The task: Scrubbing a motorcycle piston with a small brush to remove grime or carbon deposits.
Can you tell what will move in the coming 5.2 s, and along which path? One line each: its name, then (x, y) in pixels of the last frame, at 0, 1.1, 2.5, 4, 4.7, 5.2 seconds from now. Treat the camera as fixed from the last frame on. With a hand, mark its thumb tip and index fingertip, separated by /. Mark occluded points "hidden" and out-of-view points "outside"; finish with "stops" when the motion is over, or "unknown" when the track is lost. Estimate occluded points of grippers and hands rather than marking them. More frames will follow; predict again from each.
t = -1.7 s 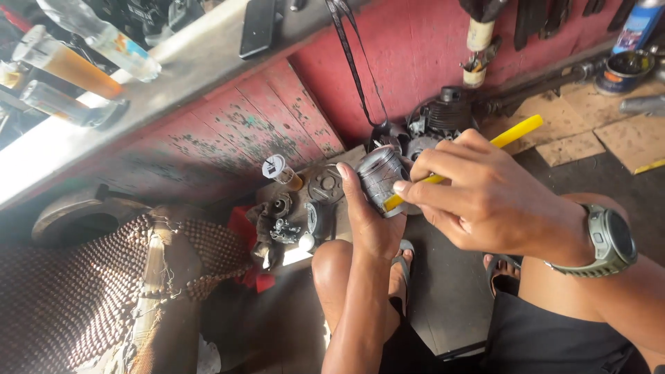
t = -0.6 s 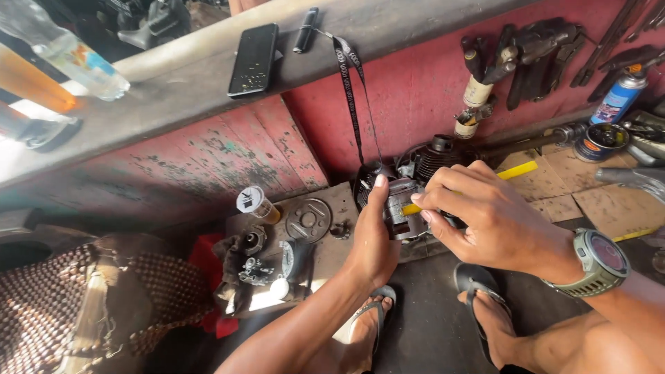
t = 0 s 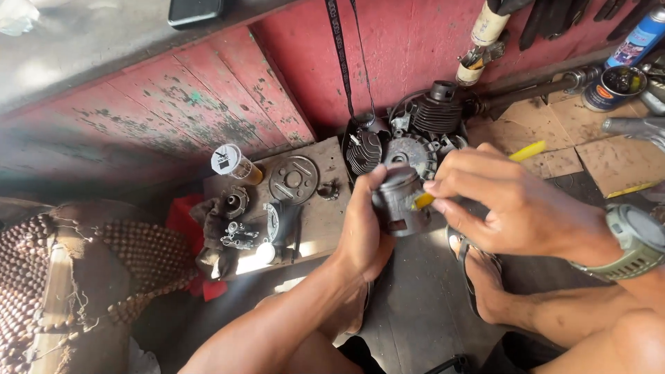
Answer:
metal motorcycle piston: (401, 203) (413, 210) (408, 208) (396, 200) stops
small yellow-handled brush: (479, 175) (495, 170) (496, 168) (493, 165) (493, 173) (488, 177)
left hand: (379, 168)/(410, 168) (398, 171)/(425, 175) (391, 167)/(422, 175) (371, 153)/(412, 164) stops
right hand: (438, 204)/(438, 202) (453, 199)/(445, 195) (444, 202)/(447, 201) (446, 194)/(434, 185) (447, 201)/(432, 197) (443, 207)/(429, 204)

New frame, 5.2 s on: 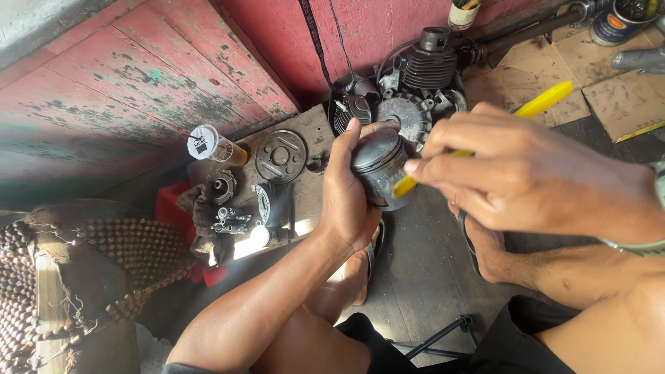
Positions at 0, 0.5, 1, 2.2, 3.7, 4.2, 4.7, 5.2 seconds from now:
small yellow-handled brush: (482, 139) (493, 126) (483, 153) (498, 130) (500, 130) (496, 136) (483, 156) (499, 132)
right hand: (433, 178)/(417, 176) (438, 156)/(431, 155) (427, 183)/(435, 183) (435, 160)/(441, 160) (438, 163)/(452, 166) (434, 172)/(447, 174) (428, 187)/(427, 190) (443, 163)/(453, 170)

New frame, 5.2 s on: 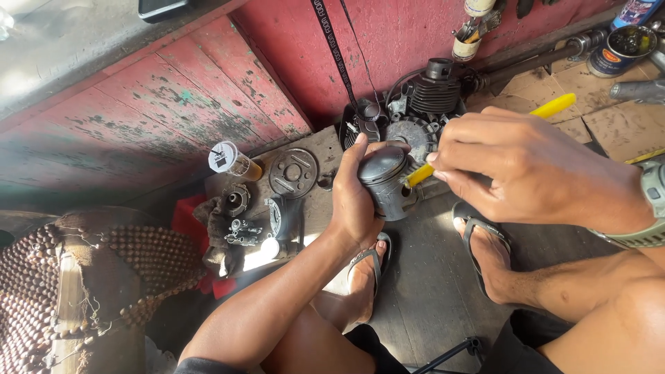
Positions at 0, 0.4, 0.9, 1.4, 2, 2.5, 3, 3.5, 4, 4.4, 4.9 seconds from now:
metal motorcycle piston: (387, 183) (383, 183) (380, 182) (385, 184) (386, 187) (390, 204) (382, 194) (383, 172) (379, 181) stops
small yellow-handled brush: (489, 140) (490, 138) (481, 151) (486, 151) (515, 143) (498, 173) (493, 161) (489, 134) (470, 151) (479, 141) (468, 164)
left hand: (362, 135)/(407, 149) (358, 135)/(406, 149) (352, 133)/(403, 148) (356, 135)/(409, 151) (348, 161)/(403, 157) (355, 185)/(408, 176) (344, 160)/(403, 165) (341, 113)/(410, 134) (341, 131)/(399, 147) (340, 131)/(397, 149) (337, 136)/(392, 150)
right hand: (442, 167)/(451, 173) (439, 167)/(448, 174) (428, 184)/(439, 186) (434, 186)/(436, 186) (457, 181)/(464, 179) (441, 214)/(449, 216) (434, 188)/(442, 188) (432, 148)/(439, 156) (416, 180)/(429, 185) (423, 162)/(433, 171) (418, 195)/(426, 196)

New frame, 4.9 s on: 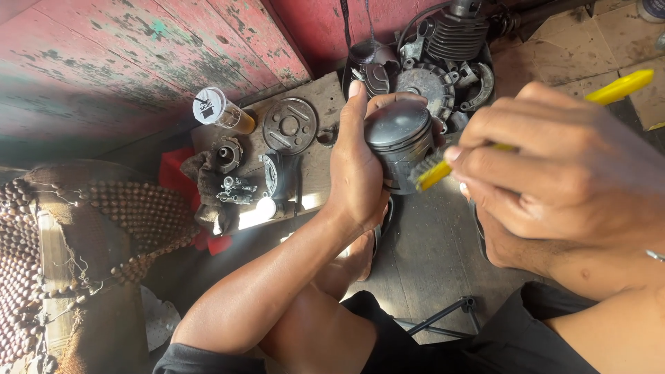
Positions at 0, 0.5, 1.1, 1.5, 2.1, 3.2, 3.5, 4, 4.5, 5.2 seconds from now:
metal motorcycle piston: (402, 145) (406, 144) (406, 141) (407, 141) (411, 142) (426, 146) (429, 145) (428, 147) (422, 148) (419, 150)
small yellow-handled brush: (533, 130) (548, 117) (548, 131) (551, 127) (554, 137) (563, 139) (571, 136) (553, 155) (548, 157) (533, 167)
left hand: (355, 85)/(424, 105) (362, 83)/(428, 103) (362, 81)/(428, 100) (363, 80)/(430, 101) (368, 77)/(436, 100) (391, 85)/(449, 105) (395, 82)/(455, 105) (393, 83)/(450, 108) (386, 82)/(446, 109) (385, 82)/(446, 112)
right hand: (457, 167)/(468, 169) (463, 139)/(483, 155) (468, 168)/(476, 170) (465, 159)/(482, 169) (472, 166)/(499, 182) (480, 158)/(498, 162) (487, 156)/(506, 158) (467, 182)/(495, 185) (462, 183)/(490, 186) (459, 190)/(485, 191)

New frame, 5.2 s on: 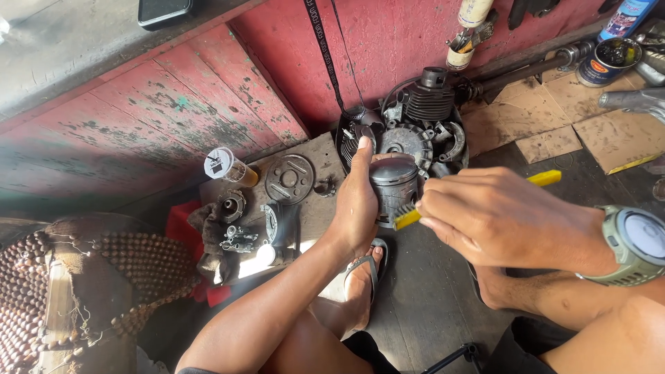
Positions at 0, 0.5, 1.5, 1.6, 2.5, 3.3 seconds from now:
small yellow-handled brush: (477, 199) (488, 177) (488, 171) (486, 176) (477, 186) (487, 167)
right hand: (424, 220)/(444, 220) (435, 193)/(451, 192) (439, 194)/(452, 189) (437, 195)/(454, 192) (429, 207)/(447, 206) (433, 193)/(454, 197)

